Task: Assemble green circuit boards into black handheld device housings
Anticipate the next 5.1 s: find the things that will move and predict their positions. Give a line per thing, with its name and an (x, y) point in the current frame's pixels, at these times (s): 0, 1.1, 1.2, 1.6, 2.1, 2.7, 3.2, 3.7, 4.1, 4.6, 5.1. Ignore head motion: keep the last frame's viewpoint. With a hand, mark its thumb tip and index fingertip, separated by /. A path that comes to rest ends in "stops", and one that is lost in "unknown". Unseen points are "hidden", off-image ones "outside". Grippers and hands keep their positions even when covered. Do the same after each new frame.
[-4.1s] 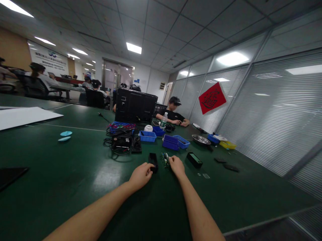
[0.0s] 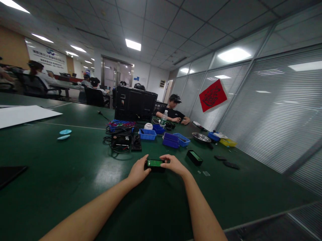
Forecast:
black handheld device housing: (156, 167) (166, 158) (165, 158) (161, 157) (159, 158) (151, 158) (152, 160) (151, 160) (151, 160) (149, 161) (143, 162)
green circuit board with display: (155, 163) (166, 155) (166, 155) hidden hidden hidden hidden hidden hidden hidden hidden
left hand: (149, 170)/(148, 156) (148, 169)/(150, 165) (148, 169)/(150, 165) (148, 169)/(150, 165) (148, 169)/(150, 165) (142, 162)/(143, 156) (142, 162)/(142, 156) (150, 166)/(146, 155) (152, 168)/(148, 154) (150, 170)/(150, 157) (146, 171)/(149, 170)
right hand: (162, 166)/(160, 159) (166, 157)/(169, 156) (165, 157)/(169, 155) (160, 161)/(163, 154) (161, 162)/(164, 150) (155, 164)/(151, 155) (153, 161)/(152, 155) (156, 158)/(153, 158) (156, 158)/(154, 152) (154, 161)/(153, 152) (148, 169)/(145, 156)

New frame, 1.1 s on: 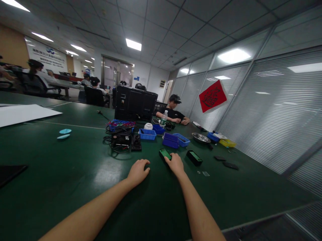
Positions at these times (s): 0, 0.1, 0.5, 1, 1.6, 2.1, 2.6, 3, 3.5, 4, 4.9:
black handheld device housing: (166, 158) (165, 158) (161, 157) (158, 158) (151, 158) (152, 159) (151, 159) (151, 160) (149, 161) (143, 162) (113, 160)
left hand: (148, 169)/(150, 165) (148, 169)/(150, 165) (148, 169)/(150, 165) (148, 169)/(150, 165) (142, 162)/(142, 156) (142, 162)/(142, 156) (150, 166)/(146, 155) (152, 168)/(148, 154) (150, 170)/(150, 157) (146, 171)/(148, 170) (117, 170)/(116, 169)
right hand: (166, 157)/(169, 156) (165, 158)/(169, 156) (159, 161)/(163, 155) (161, 162)/(163, 151) (155, 164)/(151, 155) (153, 161)/(152, 155) (156, 158)/(153, 158) (156, 158)/(154, 152) (154, 161)/(153, 152) (148, 169)/(145, 156) (145, 171)/(141, 166)

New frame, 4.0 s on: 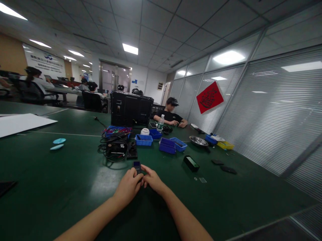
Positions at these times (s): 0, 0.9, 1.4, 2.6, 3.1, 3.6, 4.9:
black handheld device housing: (138, 171) (106, 171) (83, 166) (69, 161) (84, 165) (98, 168) (133, 168)
left hand: (140, 181)/(143, 180) (110, 182)/(110, 180) (87, 172)/(86, 172) (72, 163)/(62, 160) (86, 170)/(77, 162) (100, 175)/(94, 165) (135, 176)/(129, 170)
right hand: (143, 179)/(140, 165) (140, 181)/(136, 175) (140, 181)/(136, 176) (140, 183)/(136, 178) (140, 183)/(136, 178) (140, 183)/(136, 178) (144, 175)/(141, 172)

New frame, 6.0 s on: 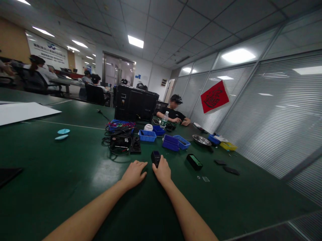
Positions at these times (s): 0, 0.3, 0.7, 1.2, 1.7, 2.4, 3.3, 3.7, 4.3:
black handheld device housing: (156, 159) (156, 159) (160, 156) (150, 157) (144, 162) (146, 162) (146, 162) (146, 162) (149, 163)
green circuit board with display: hidden hidden (156, 159) (156, 159) (157, 158) (157, 159) (161, 159) stops
left hand: (145, 174)/(149, 163) (146, 173)/(149, 165) (145, 173)/(148, 166) (147, 173)/(148, 162) (146, 171)/(145, 173) (145, 172)/(146, 170) (145, 172)/(147, 170) (145, 172)/(147, 170) (146, 177)/(154, 168)
right hand: (155, 164)/(162, 155) (154, 165)/(162, 155) (159, 160)/(166, 152) (155, 157)/(152, 160) (156, 162)/(154, 163) (160, 161)/(161, 158) (162, 160)/(164, 157) (165, 160)/(165, 162) (161, 161)/(165, 157)

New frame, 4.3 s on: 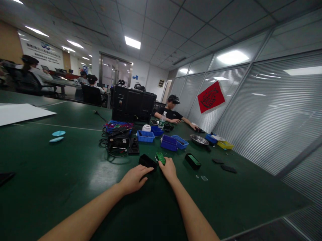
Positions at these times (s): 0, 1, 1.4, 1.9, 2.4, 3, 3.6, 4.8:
black handheld device housing: (148, 163) (146, 169) (146, 169) (145, 168) (145, 167) (145, 167) (145, 166) (157, 161)
green circuit board with display: (160, 158) (152, 161) (151, 157) (147, 160) (146, 162) (145, 164) (145, 164) (157, 159)
left hand: (145, 178)/(153, 169) (141, 174)/(142, 156) (140, 173)/(142, 156) (140, 171)/(137, 153) (140, 171)/(137, 153) (140, 172)/(138, 153) (138, 169)/(137, 154) (142, 178)/(148, 170)
right hand: (160, 161)/(163, 157) (156, 166)/(155, 160) (156, 160)/(156, 156) (152, 165)/(151, 159) (151, 168)/(149, 161) (150, 170)/(149, 162) (150, 167)/(151, 166) (157, 165)/(159, 157)

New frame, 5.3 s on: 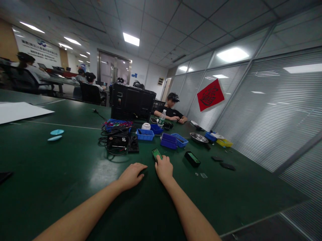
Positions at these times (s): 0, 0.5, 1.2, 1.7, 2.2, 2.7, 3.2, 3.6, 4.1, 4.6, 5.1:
black handheld device housing: (157, 158) (154, 158) (155, 158) (150, 159) (148, 160) (144, 162) (142, 162) (139, 160) (136, 161) (119, 163) (97, 162)
left hand: (143, 176)/(149, 168) (142, 176)/(148, 168) (143, 176)/(148, 168) (143, 176)/(148, 168) (138, 165)/(142, 162) (140, 162)/(136, 152) (141, 169)/(138, 155) (137, 168)/(133, 153) (134, 169)/(130, 155) (117, 172)/(112, 158) (95, 168)/(87, 157)
right hand: (157, 163)/(157, 157) (152, 163)/(153, 157) (156, 163)/(160, 156) (152, 167)/(153, 155) (148, 164)/(151, 156) (154, 158)/(150, 158) (149, 163)/(147, 166) (150, 164)/(148, 167) stops

